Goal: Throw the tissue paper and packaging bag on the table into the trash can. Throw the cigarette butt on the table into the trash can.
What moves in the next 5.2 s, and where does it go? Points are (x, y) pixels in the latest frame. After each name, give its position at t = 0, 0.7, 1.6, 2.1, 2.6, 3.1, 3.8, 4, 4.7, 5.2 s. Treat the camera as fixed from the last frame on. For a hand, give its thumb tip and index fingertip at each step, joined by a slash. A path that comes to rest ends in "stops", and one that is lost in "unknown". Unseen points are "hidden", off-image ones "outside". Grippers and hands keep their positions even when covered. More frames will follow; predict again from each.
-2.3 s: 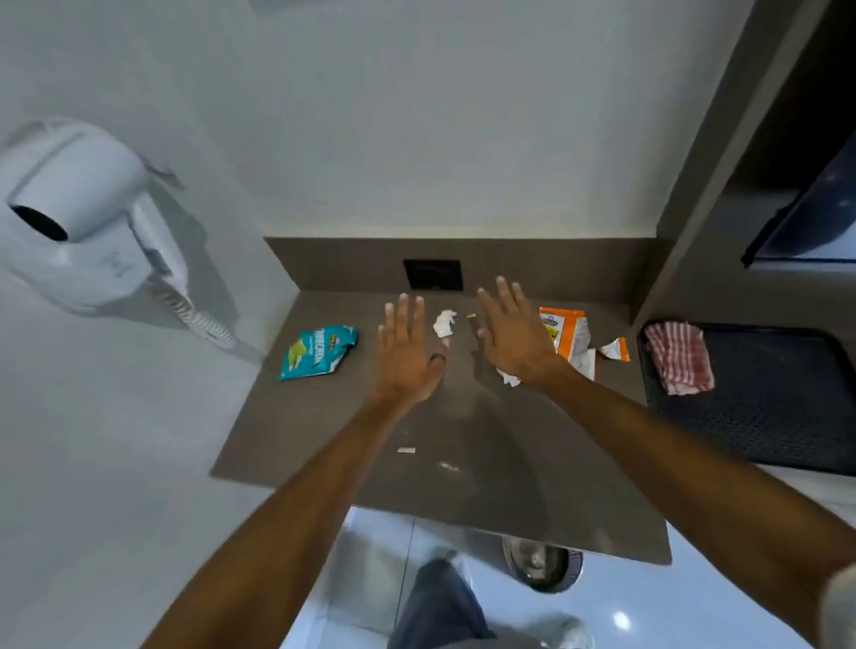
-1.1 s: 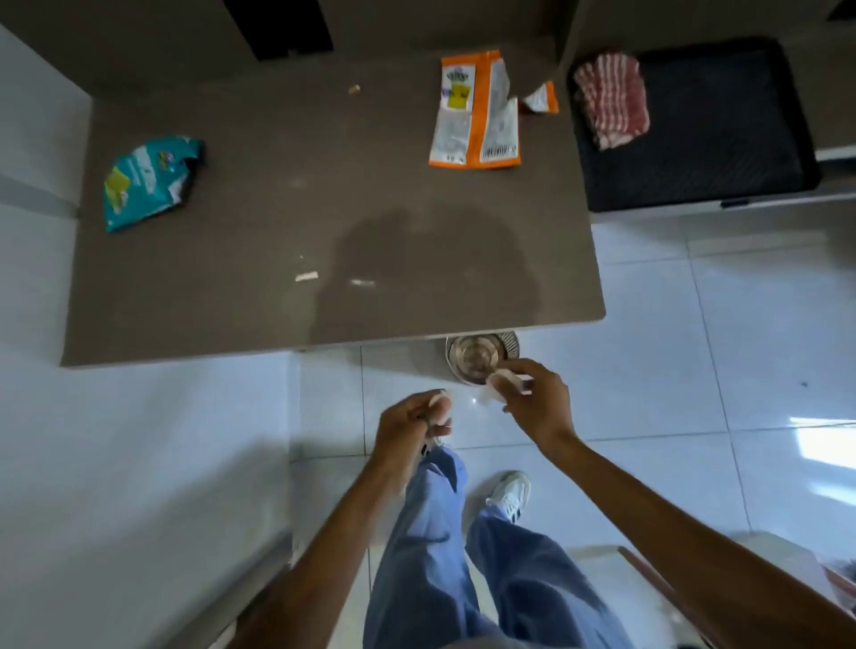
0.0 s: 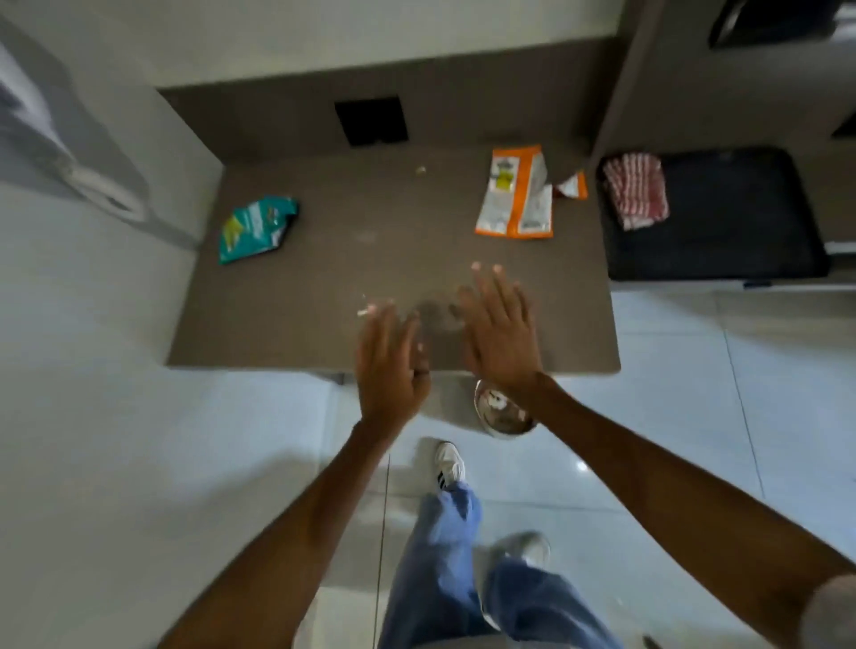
teal snack bag: (257, 227) (261, 225) (475, 445) (508, 409) (496, 410) stops
orange and white snack bag: (518, 194) (495, 203) (504, 447) (510, 394) (513, 412) stops
white cigarette butt: (365, 310) (365, 310) (365, 310) (365, 310) (365, 310) (372, 304) (382, 293) (466, 342) hidden hidden
small tan cigarette butt: (420, 170) (420, 170) (420, 170) (420, 170) (420, 170) (420, 170) (419, 239) hidden hidden hidden
left hand: (415, 352)/(411, 315) (283, 239)/(277, 220) (506, 473)/(518, 473) (500, 392)/(505, 393) (487, 438)/(469, 403) (375, 321)/(363, 287) (370, 316)/(374, 300) (452, 357)/(454, 339) (504, 400)/(504, 404) (525, 342)/(516, 303)
right hand: (468, 325)/(464, 288) (483, 210)/(493, 185) (503, 475)/(523, 444) (513, 387)/(516, 396) (497, 452)/(493, 423) (420, 252)/(411, 214) (428, 243)/(411, 240) (450, 341)/(438, 341) (533, 393)/(514, 398) (547, 342)/(544, 311)

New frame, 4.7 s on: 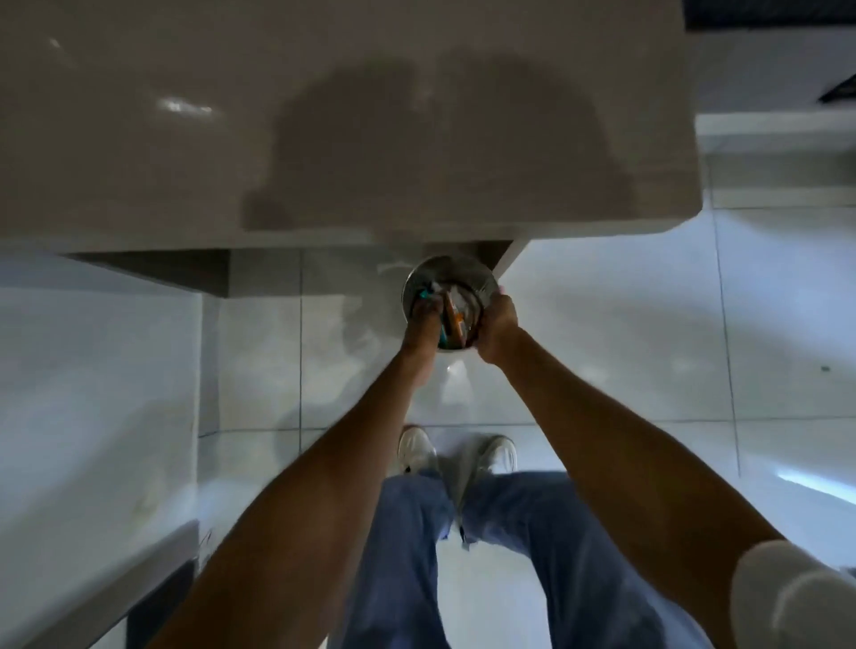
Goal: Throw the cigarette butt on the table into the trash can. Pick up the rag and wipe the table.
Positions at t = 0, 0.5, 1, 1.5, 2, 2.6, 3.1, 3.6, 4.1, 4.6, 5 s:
red and white checked rag: outside outside outside outside (552, 47) (552, 47) (552, 47) outside outside (186, 220) (274, 271)
round metal trash can: (451, 302) (451, 302) (451, 302) (451, 302) (451, 302) (447, 304) (323, 341) (216, 305) (177, 326) (190, 369) (249, 419)
left hand: (441, 298)/(441, 303) (481, 94)/outside outside outside (380, 402)/(358, 340) (432, 310)/(425, 306) (303, 368)/(293, 343) (206, 331)/(201, 303) (164, 352)/(155, 316) (194, 435)/(179, 369) (241, 485)/(220, 416)
right hand: (485, 285)/(457, 294) (553, 74)/outside outside outside (437, 391)/(437, 326) (465, 323)/(501, 296) (439, 110)/outside outside outside (154, 276)/(19, 189) (148, 238)/(122, 193)

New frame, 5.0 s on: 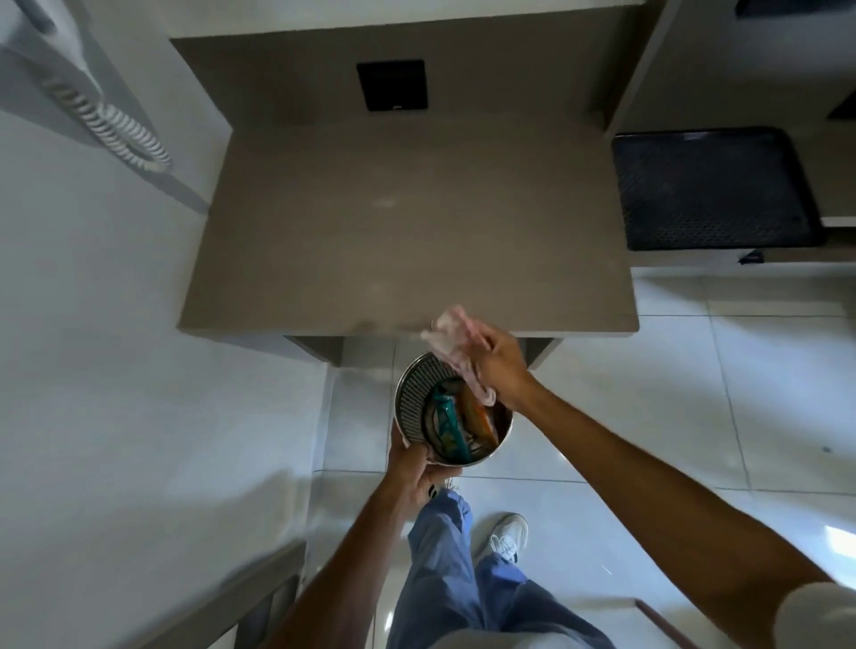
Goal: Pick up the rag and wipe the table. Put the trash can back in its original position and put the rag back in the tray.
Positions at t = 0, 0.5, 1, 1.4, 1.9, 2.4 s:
red and white checked rag: (459, 348) (562, 280) (557, 280) (557, 280) (557, 280) (593, 205)
round metal trash can: (453, 407) (511, 404) (525, 397) (513, 379) (531, 374) (531, 374)
left hand: (442, 440)/(427, 412) (493, 424)/(472, 400) (507, 414)/(495, 389) (505, 385)/(502, 372) (530, 397)/(535, 365) (612, 216)/(616, 183)
right hand: (455, 336)/(445, 322) (578, 264)/(600, 250) (561, 411)/(564, 403) (534, 388)/(539, 386) (576, 384)/(571, 351) (630, 197)/(630, 172)

